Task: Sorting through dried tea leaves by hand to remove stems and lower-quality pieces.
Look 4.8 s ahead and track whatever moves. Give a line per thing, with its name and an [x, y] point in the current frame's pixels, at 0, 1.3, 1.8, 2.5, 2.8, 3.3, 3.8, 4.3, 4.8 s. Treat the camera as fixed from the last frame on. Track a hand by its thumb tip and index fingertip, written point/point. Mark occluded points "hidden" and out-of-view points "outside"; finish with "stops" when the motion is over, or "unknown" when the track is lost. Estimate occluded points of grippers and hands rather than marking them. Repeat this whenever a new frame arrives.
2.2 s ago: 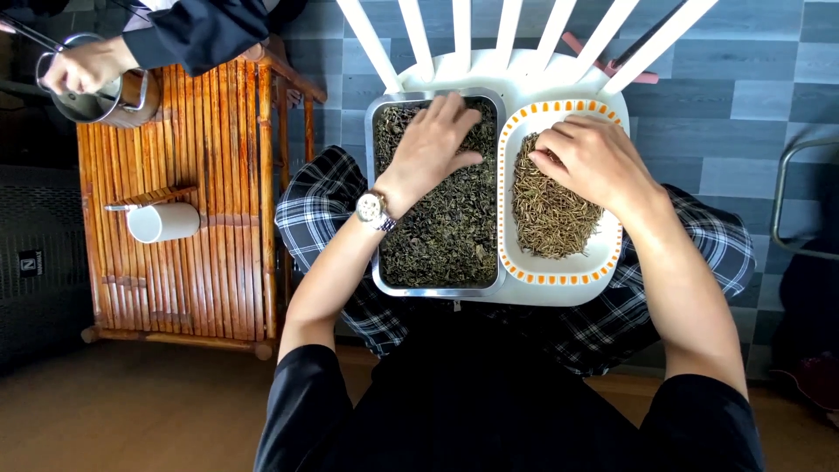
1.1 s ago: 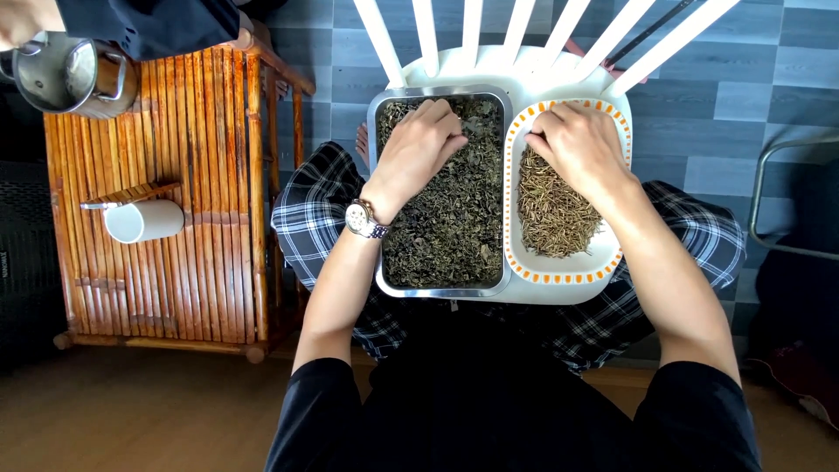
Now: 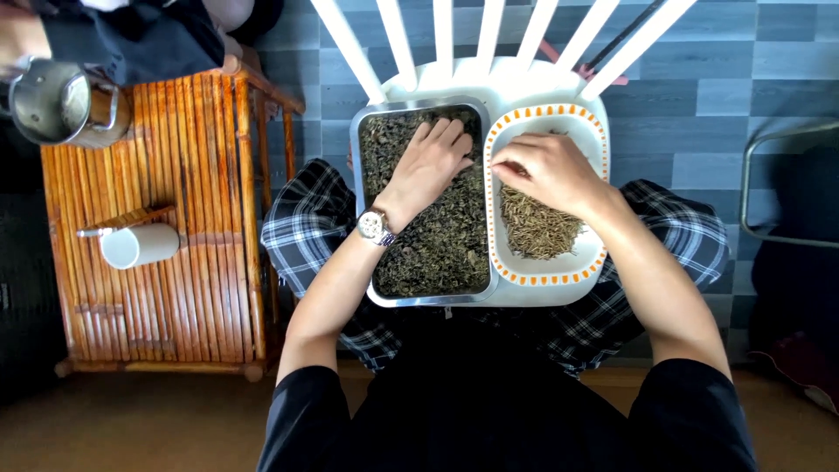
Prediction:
left hand: [473, 162]/[459, 153] [450, 163]/[444, 159] [440, 162]/[425, 162] [470, 178]/[459, 186] [474, 184]/[461, 194] [439, 140]/[429, 151] [401, 168]/[390, 132] [426, 194]/[414, 129] [429, 205]/[437, 177]
right hand: [494, 167]/[493, 166] [499, 167]/[503, 168] [497, 169]/[501, 170] [479, 182]/[487, 180] [465, 191]/[477, 190] [497, 180]/[500, 176] [522, 174]/[527, 172] [513, 179]/[521, 174] [513, 180]/[523, 176]

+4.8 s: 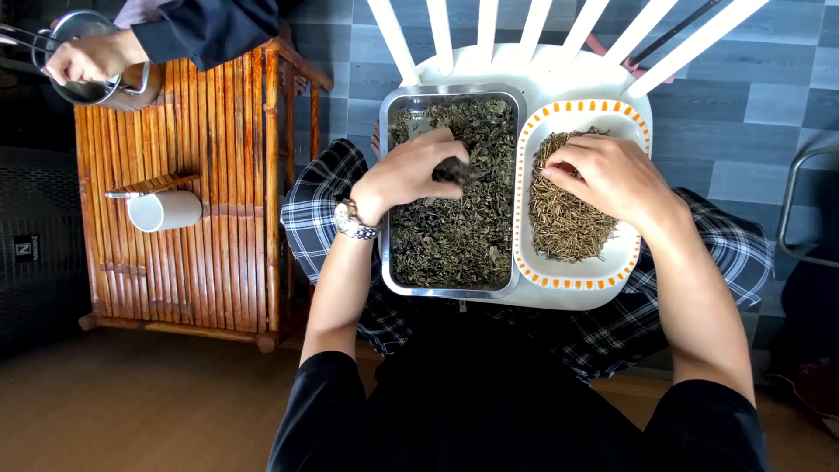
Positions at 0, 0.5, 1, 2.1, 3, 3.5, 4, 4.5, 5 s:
left hand: [454, 193]/[465, 165] [454, 157]/[454, 153] [480, 152]/[479, 146] [472, 147]/[466, 156] [466, 156]/[463, 159] [460, 162]/[456, 161] [462, 151]/[457, 155] [504, 169]/[501, 172] [497, 166]/[497, 171]
right hand: [545, 174]/[556, 170] [545, 172]/[555, 171] [548, 173]/[556, 169] [549, 174]/[556, 171] [548, 173]/[555, 169] [548, 174]/[555, 170] [547, 173]/[554, 169] [511, 179]/[513, 169] [512, 173]/[516, 171]

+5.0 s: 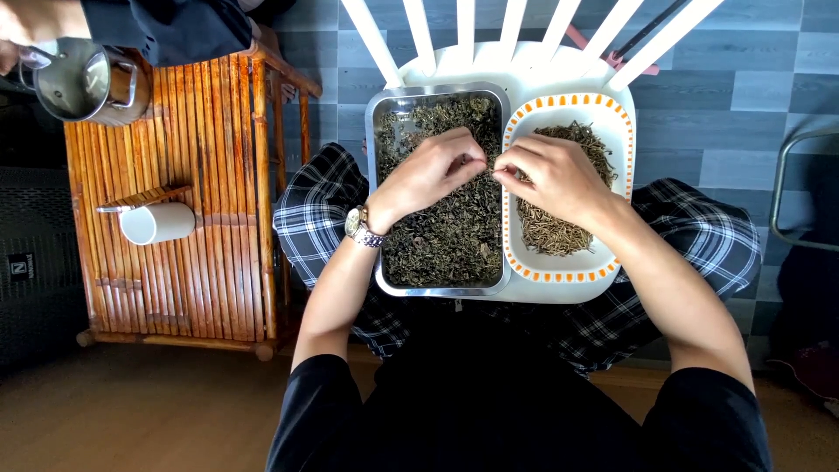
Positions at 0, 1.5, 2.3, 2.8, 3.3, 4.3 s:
left hand: [481, 165]/[481, 170] [491, 171]/[491, 179] [492, 178]/[500, 180] [490, 186]/[501, 177] [450, 148]/[448, 155] [436, 164]/[428, 170]
right hand: [498, 171]/[501, 169] [497, 187]/[501, 171] [494, 182]/[496, 171] [495, 179]/[495, 174] [486, 205]/[487, 196] [485, 199]/[484, 196]

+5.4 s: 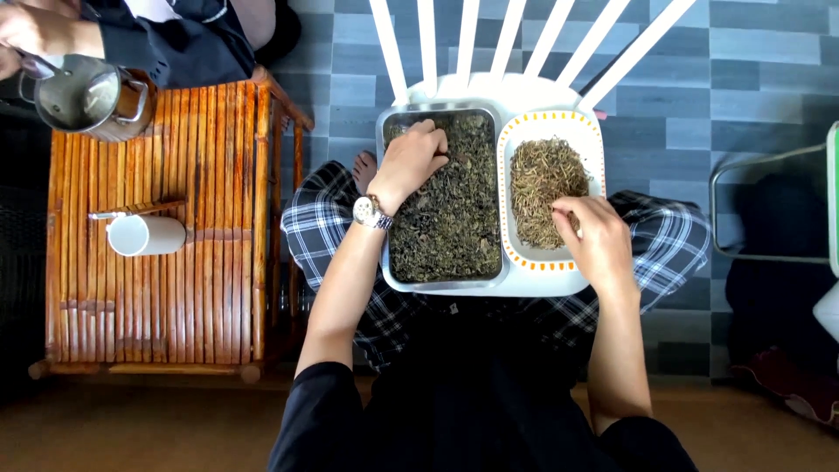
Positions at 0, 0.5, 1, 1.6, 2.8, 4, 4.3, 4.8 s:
left hand: [444, 158]/[436, 157] [445, 159]/[440, 159] [449, 149]/[444, 146] [442, 123]/[437, 129] [456, 113]/[447, 115] stops
right hand: [554, 215]/[553, 209] [539, 220]/[539, 213] [493, 188]/[493, 182] [438, 234]/[429, 162] [452, 192]/[449, 166] [442, 202]/[441, 186] [441, 195]/[443, 190] [443, 191]/[448, 191]

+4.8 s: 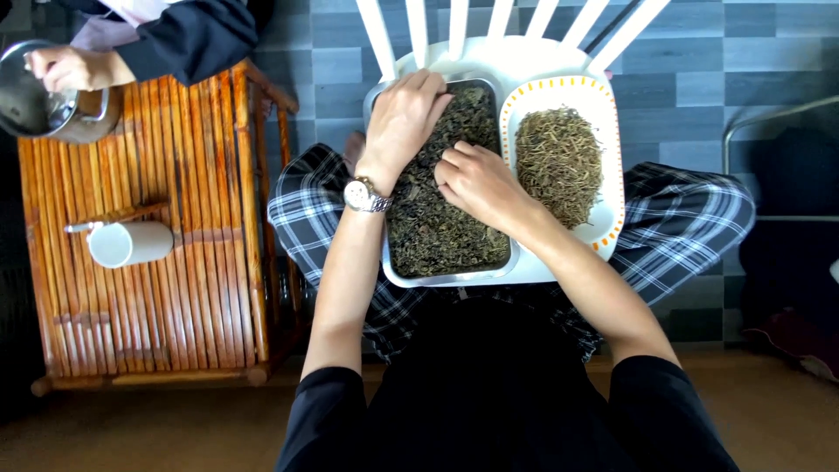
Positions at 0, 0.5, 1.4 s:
left hand: [448, 94]/[439, 96] [452, 100]/[443, 97] [471, 198]/[485, 136]
right hand: [441, 181]/[446, 180] [475, 196]/[480, 199] [526, 201]/[539, 182]

